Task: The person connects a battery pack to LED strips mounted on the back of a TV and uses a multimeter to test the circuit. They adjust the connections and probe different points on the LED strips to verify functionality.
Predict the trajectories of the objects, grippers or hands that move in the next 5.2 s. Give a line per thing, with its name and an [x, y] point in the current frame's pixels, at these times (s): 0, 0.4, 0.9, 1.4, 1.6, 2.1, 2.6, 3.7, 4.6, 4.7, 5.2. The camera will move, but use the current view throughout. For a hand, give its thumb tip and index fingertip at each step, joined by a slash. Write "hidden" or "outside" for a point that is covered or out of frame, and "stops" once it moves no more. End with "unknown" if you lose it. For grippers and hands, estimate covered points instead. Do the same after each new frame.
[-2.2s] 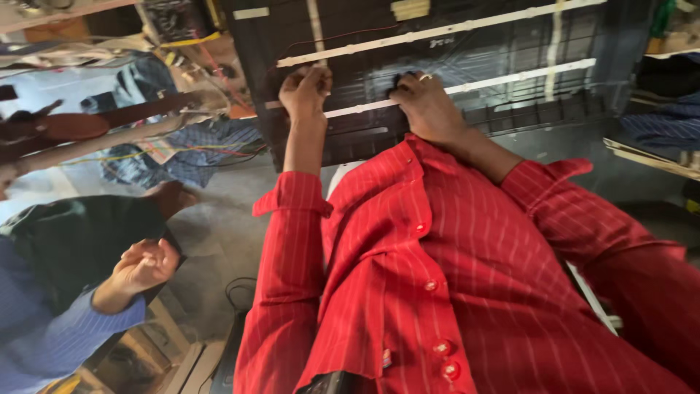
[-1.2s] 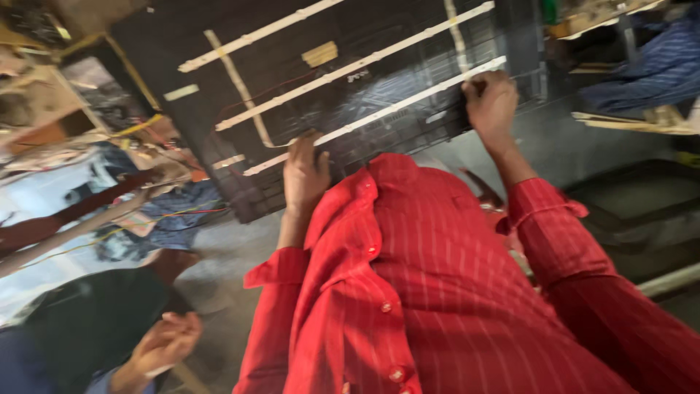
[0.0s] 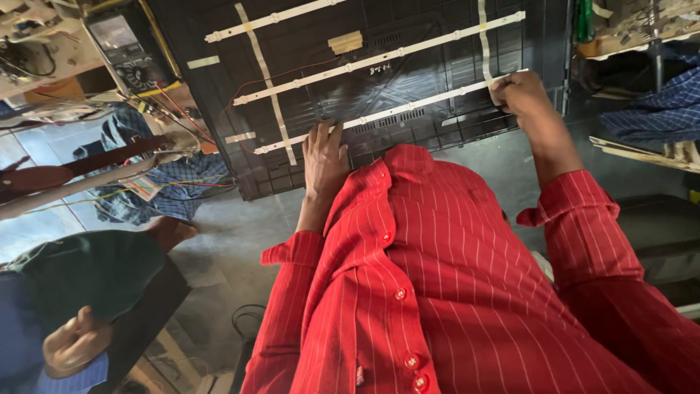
long strip of masking tape: [485, 46] [485, 40] [486, 35] [487, 31] [484, 14] [486, 3] outside [487, 46] stops
left hand: [346, 150]/[341, 123] [345, 151]/[340, 127] [344, 150]/[339, 126] [343, 150]/[338, 126] [343, 150]/[338, 125] [342, 145]/[337, 124] [285, 109]/[269, 89] [237, 162]/[224, 152] [255, 86]/[254, 76] [255, 84]/[256, 76] [261, 95]/[258, 84]
right hand: [490, 84]/[488, 83] [499, 61]/[506, 53] [500, 66]/[506, 59] [519, 65]/[525, 58] [533, 51]/[535, 45] unknown

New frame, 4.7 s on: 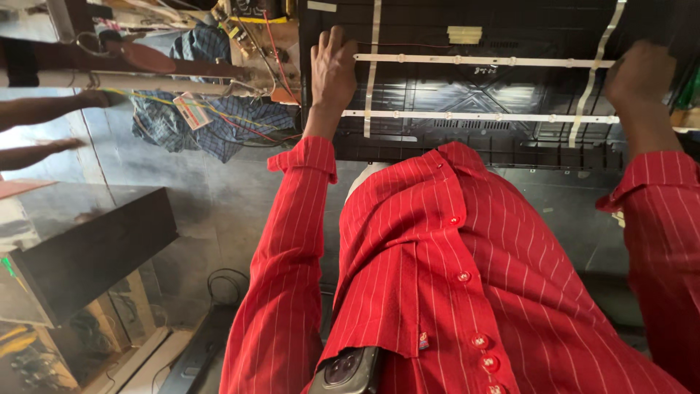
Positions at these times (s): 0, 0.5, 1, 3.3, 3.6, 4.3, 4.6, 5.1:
left hand: [352, 51]/[357, 44] [351, 64]/[353, 53] [346, 66]/[349, 58] [426, 81]/[433, 59] [437, 72]/[440, 62] [442, 75]/[447, 59] [443, 72]/[447, 56] [447, 70]/[451, 47]
right hand: [617, 50]/[625, 58] [609, 56]/[622, 57] [606, 70]/[616, 58] unknown

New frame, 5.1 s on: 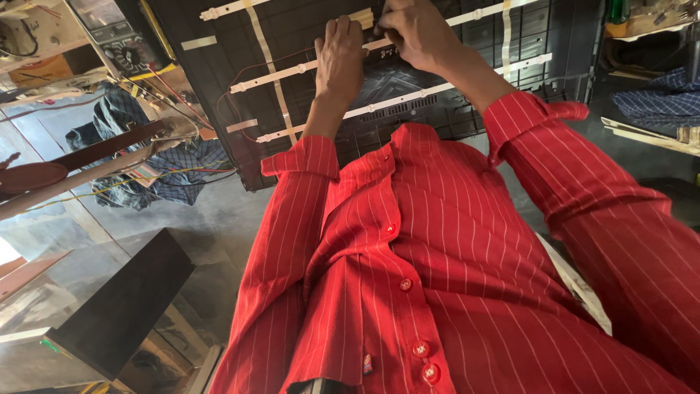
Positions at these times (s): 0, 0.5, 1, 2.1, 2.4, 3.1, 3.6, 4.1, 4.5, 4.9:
small piece of clear tape: hidden hidden hidden hidden hidden [379, 54] [385, 56] [397, 59] [428, 43] [453, 55]
right hand: [384, 30]/[378, 28] [376, 27]/[366, 26] [374, 33]/[365, 29] [383, 48]/[383, 47] [388, 48]/[383, 50] [393, 53]/[390, 56] [397, 57]/[394, 59] [408, 64]/[407, 65] [439, 38]/[444, 34] [460, 39]/[464, 39]

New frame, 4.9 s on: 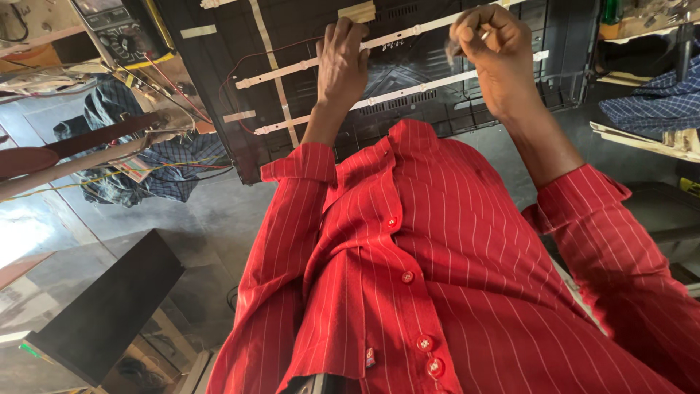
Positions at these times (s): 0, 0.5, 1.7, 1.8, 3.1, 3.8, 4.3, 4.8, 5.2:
white LED tester box: [136, 167] [136, 167] [136, 167] [136, 167] [197, 218] [271, 323] hidden hidden hidden
pair of red and black test probes: hidden hidden hidden hidden hidden [285, 191] [295, 205] [330, 190] [343, 169]
white LED strip: [388, 38] [394, 37] [382, 96] stops
small piece of clear tape: [454, 50] [452, 98] hidden hidden hidden hidden hidden hidden hidden
left hand: [366, 52]/[366, 33] [352, 64]/[359, 42] [227, 155]/[219, 149] [212, 163]/[203, 158] [205, 221]/[198, 203] [257, 333]/[271, 299] outside outside outside
right hand: [461, 35]/[465, 34] [443, 96]/[440, 88] [376, 102]/[384, 107] [367, 109]/[371, 110] [378, 160]/[372, 155] [378, 174]/[367, 168] [341, 194]/[321, 195] [337, 230]/[337, 235] [319, 259]/[317, 274]

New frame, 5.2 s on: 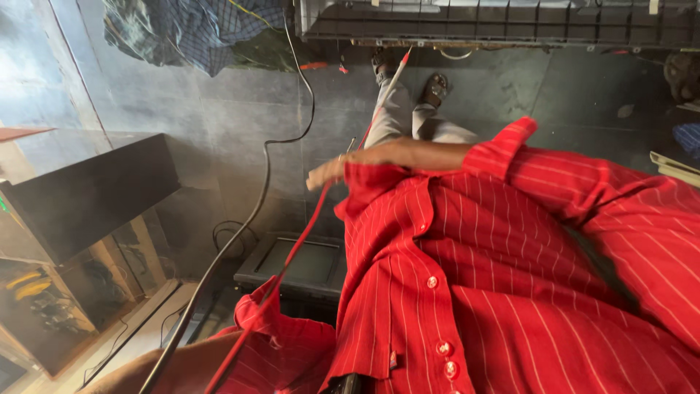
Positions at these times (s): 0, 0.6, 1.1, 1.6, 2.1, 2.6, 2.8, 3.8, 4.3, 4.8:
white LED tester box: hidden hidden [197, 120] [362, 118] [433, 99] [449, 37] [453, 38] stops
pair of red and black test probes: [396, 74] [508, 110] [576, 131] [540, 99] [479, 45] outside outside outside outside outside
left hand: outside/[77, 377] [52, 343]/[6, 323] [239, 166]/[162, 105] [372, 146]/[353, 89] [391, 106]/[383, 76] [358, 39]/[381, 9] [369, 41]/[386, 25] [358, 25]/[358, 16] [355, 7]/outside outside
right hand: [344, 169]/[332, 191] [464, 123]/[473, 124] [610, 111]/[594, 123] unknown

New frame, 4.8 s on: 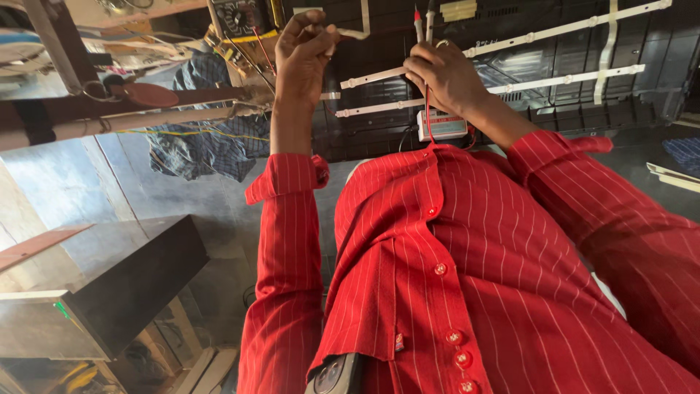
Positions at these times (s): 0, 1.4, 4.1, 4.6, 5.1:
pair of red and black test probes: [424, 28] [413, 42] [407, 53] stops
long strip of masking tape: [364, 24] [375, 37] hidden hidden [342, 69]
left hand: [331, 33]/[320, 19] [392, 97]/[384, 62] [349, 35]/[330, 4] [339, 109]/[331, 85] [335, 104]/[327, 86]
right hand: [408, 78]/[408, 67] outside unknown

